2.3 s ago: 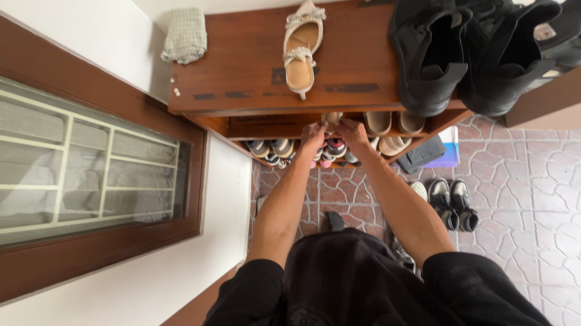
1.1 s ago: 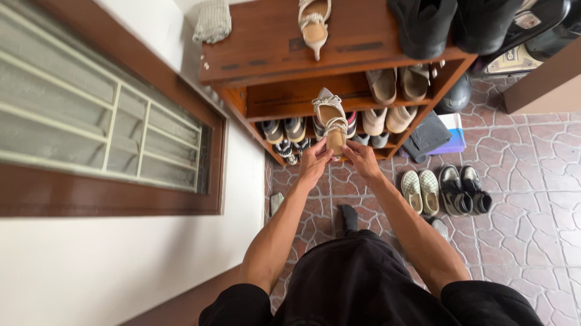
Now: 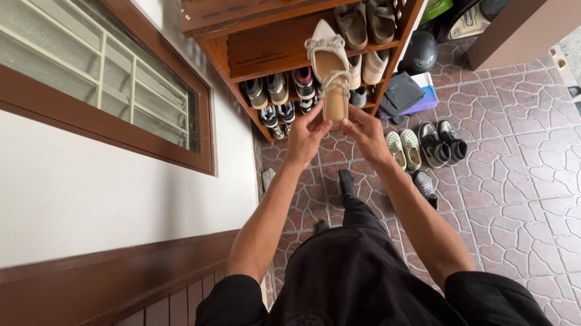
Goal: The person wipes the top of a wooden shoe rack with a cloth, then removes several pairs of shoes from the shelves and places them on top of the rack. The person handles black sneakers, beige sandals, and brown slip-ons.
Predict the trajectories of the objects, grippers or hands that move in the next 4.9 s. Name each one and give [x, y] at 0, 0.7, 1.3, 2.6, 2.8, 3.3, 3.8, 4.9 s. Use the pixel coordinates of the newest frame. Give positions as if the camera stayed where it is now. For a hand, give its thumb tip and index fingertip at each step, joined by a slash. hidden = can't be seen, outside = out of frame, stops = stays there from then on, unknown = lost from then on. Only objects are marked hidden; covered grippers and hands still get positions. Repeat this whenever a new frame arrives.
beige heeled mule with rhinestone bow: [330, 74] outside outside outside outside outside stops
left hand: [332, 123]/[324, 102] [340, 10]/outside outside outside outside outside [305, 63]/[306, 59] [323, 138]/[324, 135]
right hand: [341, 123]/[344, 106] [350, 6]/outside outside outside outside outside [345, 54]/[342, 57] [382, 131]/[378, 132]

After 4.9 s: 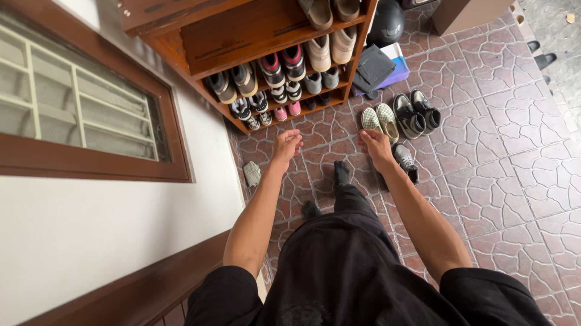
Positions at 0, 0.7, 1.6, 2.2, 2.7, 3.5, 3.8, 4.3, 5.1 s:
taupe two-buckle slide sandal: [346, 6] [346, 6] [342, 4] [344, 9] [345, 17] [350, 50] [321, 76] [268, 81] [207, 4]
left hand: [299, 135]/[300, 131] [326, 72]/[326, 70] [343, 7]/[330, 2] [344, 9]/[334, 4] [346, 25]/[337, 21] [344, 80]/[342, 74] [319, 114]/[308, 98] [269, 129]/[254, 112] [207, 49]/[184, 23]
right hand: [358, 125]/[354, 126] [371, 46]/[366, 48] outside outside [358, 5]/outside [354, 68]/[357, 57] [326, 112]/[333, 86] [277, 128]/[281, 97] [215, 36]/[219, 9]

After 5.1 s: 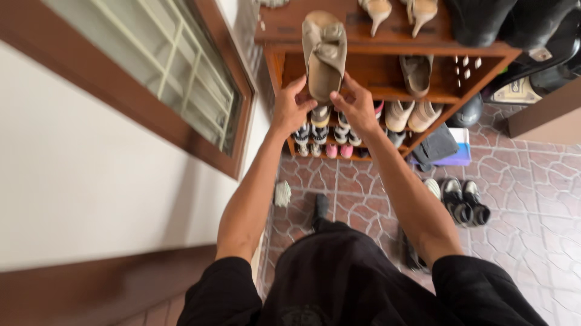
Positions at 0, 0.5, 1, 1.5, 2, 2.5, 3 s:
taupe two-buckle slide sandal: [324, 55] [328, 26] [334, 12] [338, 4] [338, 0] [325, 21] [325, 21]
left hand: [316, 102]/[308, 73] [319, 55]/[312, 29] [324, 36]/[319, 10] [326, 27]/[326, 2] [327, 24]/outside [314, 72]/[310, 52] [324, 157]/[326, 143]
right hand: [331, 96]/[343, 74] [333, 45]/[342, 31] [339, 28]/[347, 16] [342, 18]/[355, 6] [343, 17]/[356, 4] [361, 78]/[369, 60] [382, 170]/[385, 158]

